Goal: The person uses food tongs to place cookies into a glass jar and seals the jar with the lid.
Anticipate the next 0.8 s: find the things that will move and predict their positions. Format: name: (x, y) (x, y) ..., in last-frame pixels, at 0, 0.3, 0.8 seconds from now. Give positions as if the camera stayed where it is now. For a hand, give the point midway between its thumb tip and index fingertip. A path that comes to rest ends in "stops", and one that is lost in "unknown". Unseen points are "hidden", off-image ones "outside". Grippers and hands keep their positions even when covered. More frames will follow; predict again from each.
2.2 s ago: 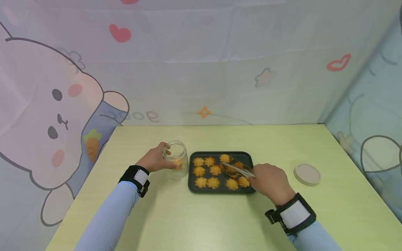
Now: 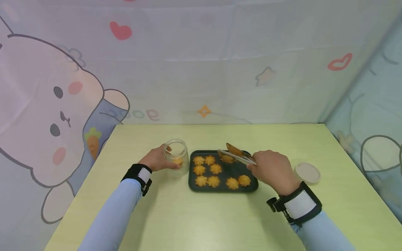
metal food tongs: (241, 156) (237, 151) (211, 138)
orange swirl cookie: (229, 153) (225, 148) (200, 135)
right hand: (254, 166) (250, 161) (230, 148)

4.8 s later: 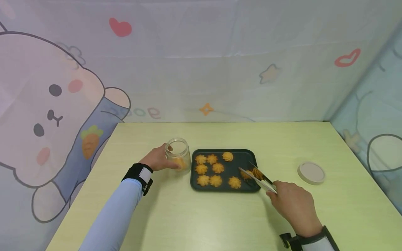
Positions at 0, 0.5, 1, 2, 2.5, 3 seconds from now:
metal food tongs: (261, 179) (261, 179) (261, 178) (263, 177) (257, 170) (219, 147)
orange swirl cookie: (248, 174) (248, 174) (249, 173) (249, 168) (242, 159) (204, 138)
right hand: (270, 188) (270, 187) (270, 186) (271, 184) (265, 177) (235, 158)

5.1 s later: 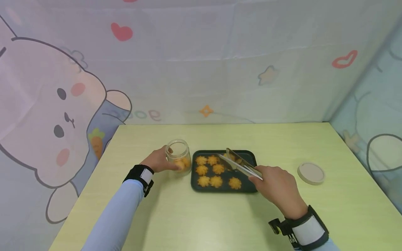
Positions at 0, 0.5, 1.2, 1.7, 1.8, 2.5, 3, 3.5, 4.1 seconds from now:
metal food tongs: (242, 165) (249, 177) (250, 184) (248, 182) (248, 182) (250, 180) (248, 175) (247, 168) (221, 144)
orange swirl cookie: (235, 183) (235, 183) (236, 181) (237, 179) (237, 179) (238, 176) (236, 171) (233, 163) (210, 141)
right hand: (253, 172) (260, 184) (261, 192) (260, 190) (261, 191) (261, 188) (261, 184) (259, 176) (239, 158)

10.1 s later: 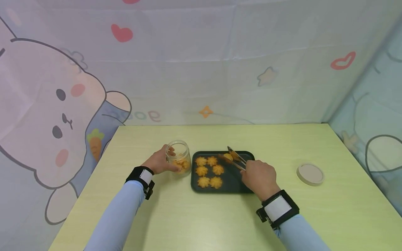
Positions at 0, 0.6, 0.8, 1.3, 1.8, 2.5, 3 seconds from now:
metal food tongs: (235, 160) (235, 160) (236, 160) (237, 160) (238, 160) (236, 154) (221, 141)
orange swirl cookie: (227, 158) (228, 157) (229, 157) (229, 158) (229, 158) (227, 152) (210, 136)
right hand: (247, 172) (249, 172) (249, 172) (250, 172) (250, 171) (250, 167) (238, 155)

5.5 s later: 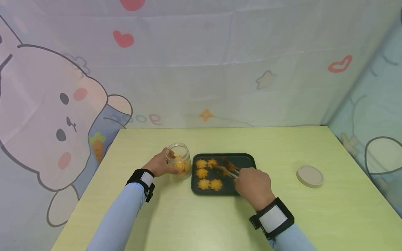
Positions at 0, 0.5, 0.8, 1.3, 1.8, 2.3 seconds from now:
metal food tongs: (230, 169) (233, 169) (232, 169) (233, 167) (235, 165) (229, 154)
orange swirl cookie: (222, 170) (226, 168) (225, 168) (226, 167) (226, 163) (220, 152)
right hand: (242, 181) (246, 181) (245, 181) (246, 180) (249, 177) (245, 167)

